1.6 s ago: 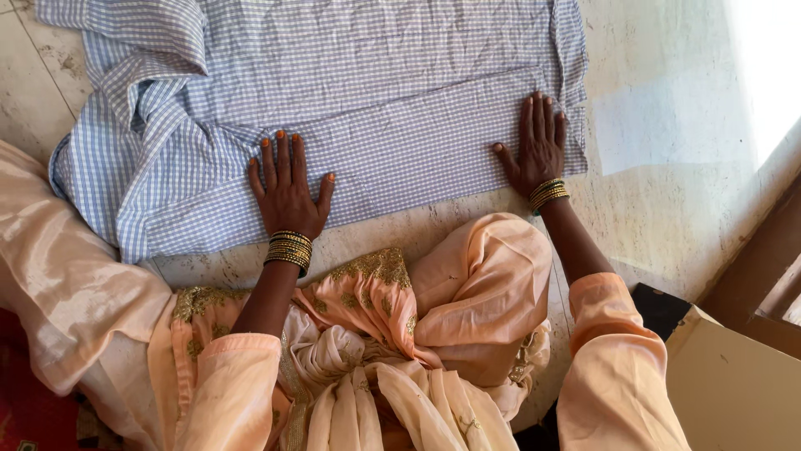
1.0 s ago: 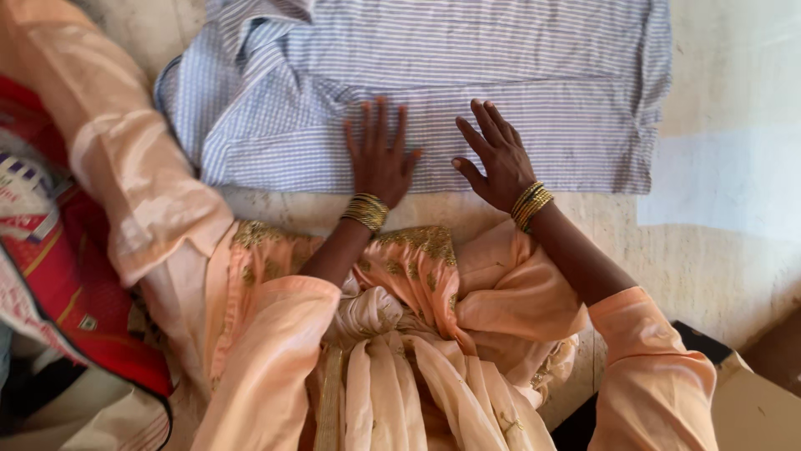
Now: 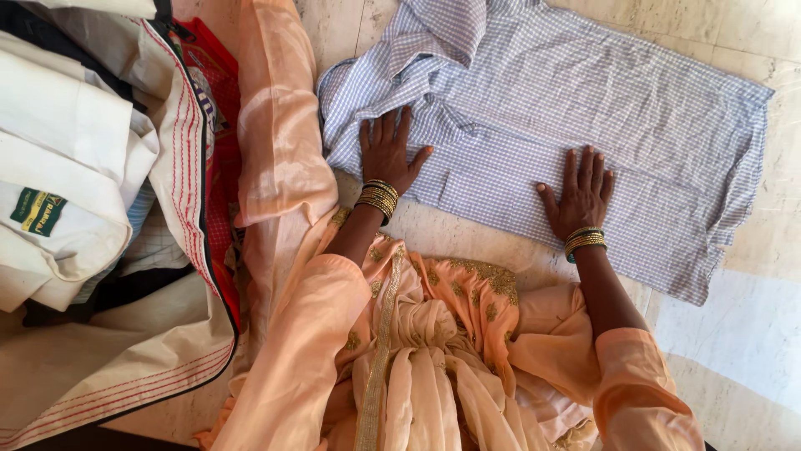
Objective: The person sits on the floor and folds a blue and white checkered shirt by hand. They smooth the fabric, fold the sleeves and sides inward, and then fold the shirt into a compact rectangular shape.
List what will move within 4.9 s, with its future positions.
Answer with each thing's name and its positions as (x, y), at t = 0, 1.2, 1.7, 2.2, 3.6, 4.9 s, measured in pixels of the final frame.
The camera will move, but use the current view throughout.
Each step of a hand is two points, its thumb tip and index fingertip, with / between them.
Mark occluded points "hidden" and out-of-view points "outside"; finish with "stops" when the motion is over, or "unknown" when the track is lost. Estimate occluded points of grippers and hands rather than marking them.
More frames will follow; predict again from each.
blue and white checkered shirt: (551, 132) (561, 127) (574, 131) (576, 143) (572, 147) (549, 137)
left hand: (432, 147)/(406, 106) (427, 173)/(425, 168) (413, 159)/(412, 160) (396, 151)/(390, 153) (398, 152)/(394, 153) (522, 187)/(520, 149)
right hand: (541, 182)/(576, 148) (520, 170)/(528, 161) (693, 197)/(659, 195) (794, 228)/(775, 228) (742, 228)/(754, 210) (537, 199)/(567, 165)

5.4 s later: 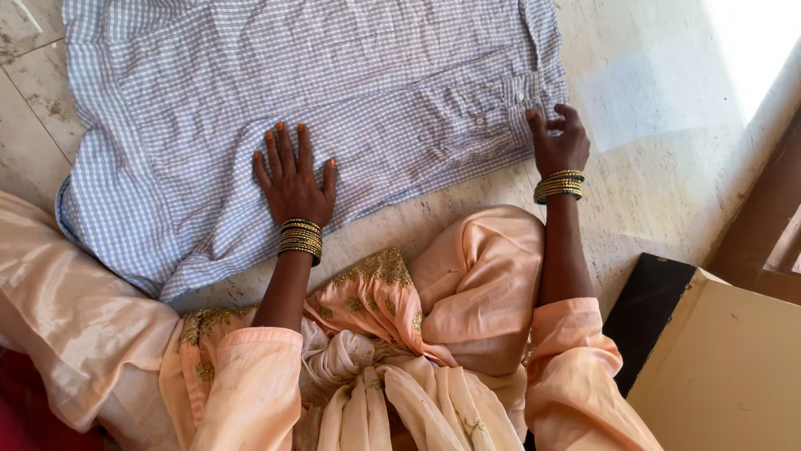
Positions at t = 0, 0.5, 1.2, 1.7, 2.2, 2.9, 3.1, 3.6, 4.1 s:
blue and white checkered shirt: (313, 100) (320, 101) (326, 105) (325, 97) (312, 98) (301, 84) (316, 95) (306, 89) (324, 78)
left hand: (329, 158)/(298, 124) (329, 159)/(297, 126) (332, 161)/(299, 126) (354, 161)/(320, 125) (348, 161)/(310, 118) (300, 156)/(259, 118) (321, 165)/(287, 126) (267, 177)/(217, 146) (281, 182)/(237, 152)
right hand: (526, 114)/(556, 104) (547, 119)/(564, 97) (404, 172)/(402, 121) (419, 145)/(434, 93) (395, 144)/(405, 87) (343, 160)/(342, 104) (326, 182)/(318, 128) (360, 129)/(375, 74) (387, 119)/(410, 71)

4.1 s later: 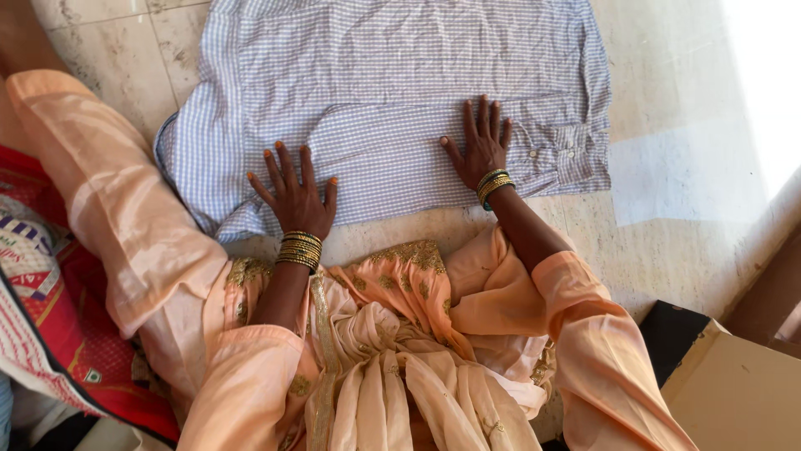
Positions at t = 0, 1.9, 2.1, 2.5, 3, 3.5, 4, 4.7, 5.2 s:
blue and white checkered shirt: (394, 94) (408, 81) (409, 78) (392, 145) (401, 137) (398, 134) (403, 134) (398, 141) (396, 136)
left hand: (337, 177)/(304, 144) outside outside (286, 134)/(278, 138) (413, 104)/(389, 67) (395, 90)/(358, 56) (394, 91)/(358, 56) (433, 100)/(417, 64) (369, 102)/(330, 69)
right hand: (441, 139)/(469, 102) outside outside (584, 86)/(583, 81) (433, 122)/(443, 77) (568, 54)/(603, 38) (470, 92)/(492, 52) (436, 107)/(442, 67) (518, 80)/(549, 51)

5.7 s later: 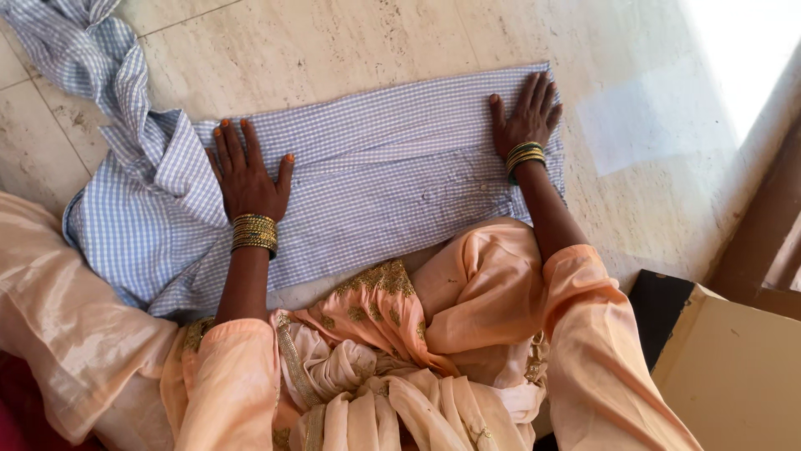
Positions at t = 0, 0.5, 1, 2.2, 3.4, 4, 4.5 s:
blue and white checkered shirt: (332, 182) (348, 197) (356, 192) (332, 190) (352, 196) (366, 202) (369, 195)
left hand: (289, 153)/(240, 120) (353, 169)/(314, 131) (337, 172)/(292, 139) (336, 177)/(317, 179) (343, 186)/(293, 149) (329, 195)/(322, 170) (234, 132)/(229, 135)
right hand: (494, 95)/(539, 74) (418, 141)/(438, 90) (422, 130)/(444, 85) (470, 89)/(460, 82) (562, 85)/(535, 82) (491, 117)/(492, 110) (515, 107)/(510, 98)

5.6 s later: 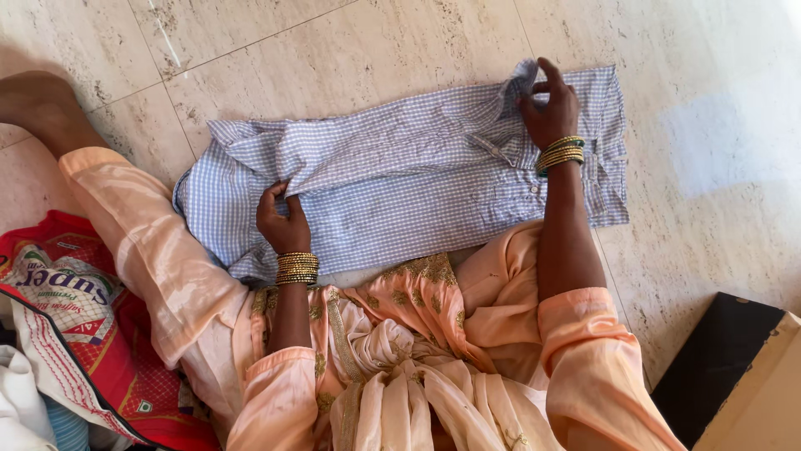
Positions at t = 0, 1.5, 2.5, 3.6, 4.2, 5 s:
blue and white checkered shirt: (407, 175) (397, 175) (390, 183) stops
left hand: (289, 195)/(286, 185) (279, 161)/(259, 151) (322, 169)/(278, 140) (314, 169)/(273, 142) (316, 168)/(274, 141) (375, 172)/(344, 136)
right hand: (528, 98)/(540, 63) (532, 97)/(558, 88) (423, 143)/(454, 102) (535, 118)/(552, 108) (438, 152)/(451, 116) (413, 163)/(429, 115)

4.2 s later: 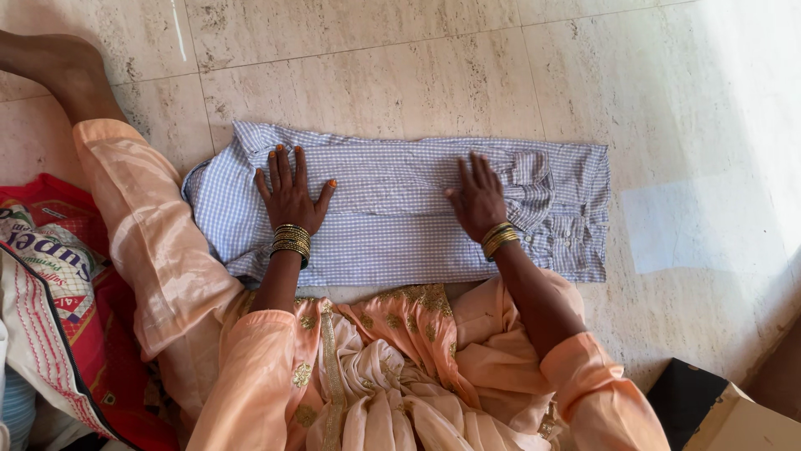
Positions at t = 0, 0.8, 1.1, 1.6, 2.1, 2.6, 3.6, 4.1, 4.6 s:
blue and white checkered shirt: (394, 210) (398, 210) (403, 209) (400, 212) (400, 214) (402, 214) (407, 208) (409, 203) (396, 201)
left hand: (332, 181)/(294, 148) (390, 195)/(366, 156) (407, 200)/(383, 161) (405, 200)/(380, 162) (404, 202)/(377, 164) (406, 200)/(379, 162) (405, 195)/(376, 157) stops
right hand: (452, 187)/(468, 156) (427, 193)/(448, 152) (459, 179)/(485, 142) (520, 152)/(541, 129) (515, 233)/(524, 185) (529, 198)/(538, 179) (505, 182)/(529, 147) (536, 162)/(562, 131) (425, 179)/(436, 137)

